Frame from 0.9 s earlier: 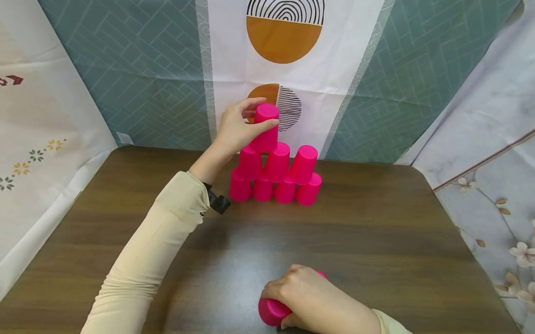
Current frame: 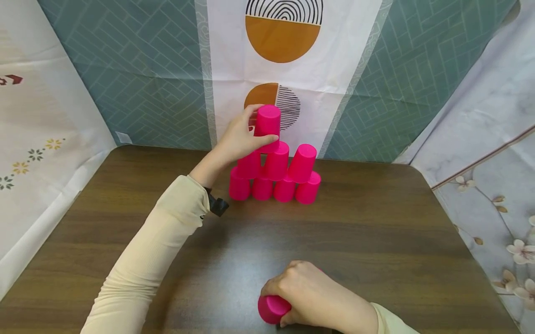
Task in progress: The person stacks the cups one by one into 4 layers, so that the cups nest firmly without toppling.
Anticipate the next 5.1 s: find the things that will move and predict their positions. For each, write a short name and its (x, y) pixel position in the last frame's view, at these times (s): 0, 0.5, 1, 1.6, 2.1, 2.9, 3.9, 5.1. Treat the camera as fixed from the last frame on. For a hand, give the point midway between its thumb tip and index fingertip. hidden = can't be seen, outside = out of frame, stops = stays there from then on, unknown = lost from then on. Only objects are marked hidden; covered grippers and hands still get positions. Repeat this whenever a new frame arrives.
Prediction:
pink plastic cup: (273, 307) (276, 307) (298, 254) (344, 157) (330, 125) (296, 131) stops
pink plastic cup: (317, 280) (317, 280) (317, 280) (317, 280) (317, 280) (304, 289) (305, 286) (304, 196)
left hand: (268, 119) (250, 130) (245, 188) (288, 265) (326, 287) (321, 284) (318, 289) (301, 179)
right hand: (270, 315) (269, 306) (302, 251) (355, 152) (339, 110) (298, 109) (297, 116) (313, 184)

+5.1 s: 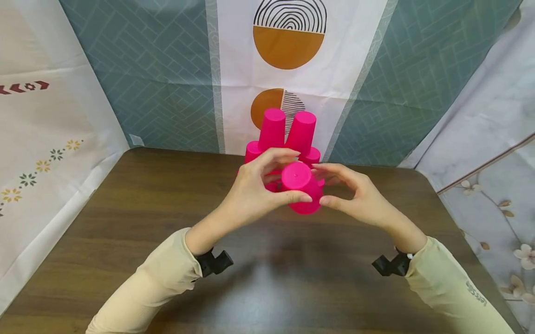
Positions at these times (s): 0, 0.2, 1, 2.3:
pink plastic cup: (302, 187) (300, 178) (300, 105) (293, 93)
left hand: (303, 178) (300, 164) (299, 88) (288, 81)
right hand: (316, 184) (309, 185) (298, 114) (293, 91)

